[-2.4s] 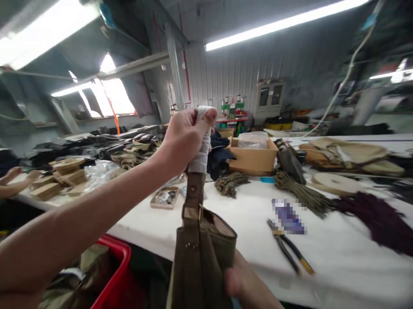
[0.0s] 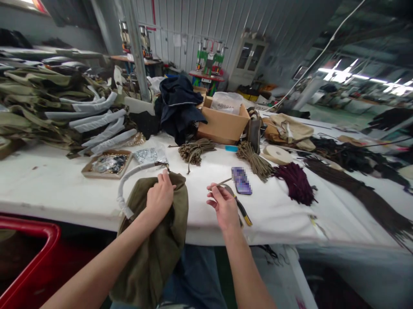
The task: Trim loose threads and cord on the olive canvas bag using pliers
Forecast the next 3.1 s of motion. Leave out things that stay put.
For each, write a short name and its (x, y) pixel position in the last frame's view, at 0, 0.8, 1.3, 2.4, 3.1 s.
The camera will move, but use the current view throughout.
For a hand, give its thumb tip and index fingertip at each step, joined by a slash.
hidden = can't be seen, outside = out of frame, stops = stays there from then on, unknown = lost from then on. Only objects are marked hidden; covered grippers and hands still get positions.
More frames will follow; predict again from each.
olive cord: (223, 183) (222, 197) (218, 202) (212, 210) (209, 222)
left hand: (174, 186)/(170, 178) (195, 215)/(178, 199) (183, 209)/(177, 205) (187, 196)/(182, 198) (186, 196)/(182, 199)
right hand: (213, 188)/(213, 186) (204, 196)/(203, 194) (197, 200)/(196, 198) (191, 203)/(190, 201) (192, 207)/(191, 204)

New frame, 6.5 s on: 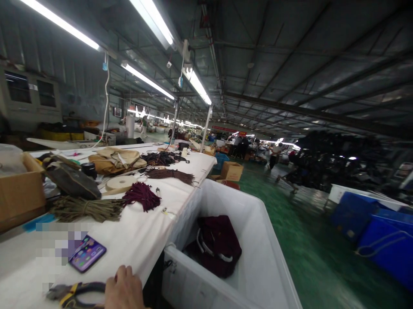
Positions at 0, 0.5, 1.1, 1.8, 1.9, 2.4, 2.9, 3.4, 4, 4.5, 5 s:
yellow and black pliers: (77, 294) outside outside outside outside outside outside outside outside outside outside

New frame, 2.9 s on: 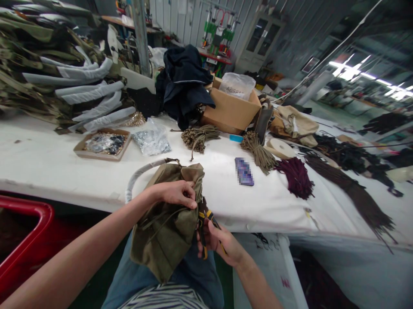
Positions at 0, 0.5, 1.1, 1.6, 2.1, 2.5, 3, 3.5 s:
olive canvas bag: (166, 223) (166, 224) (165, 224) (165, 225) (167, 224) (167, 223) (172, 220) (171, 209)
yellow and black pliers: (206, 223) (207, 222) (207, 222) (208, 224) (231, 194) (222, 192) stops
olive cord: (169, 217) (170, 217) (169, 217) (169, 218) (177, 213) (170, 215) (232, 198) hidden
left hand: (198, 210)/(189, 208) (199, 209)/(190, 208) (198, 209)/(189, 208) (199, 208)/(190, 207) (199, 192)/(191, 199) (191, 179)/(200, 170) (193, 169)/(205, 160) (187, 169)/(194, 161)
right hand: (209, 222)/(198, 229) (209, 221)/(200, 230) (208, 221)/(200, 229) (208, 230)/(201, 234) (229, 201)/(230, 200) (186, 212)/(209, 192) (208, 192)/(204, 184) (201, 238)/(208, 226)

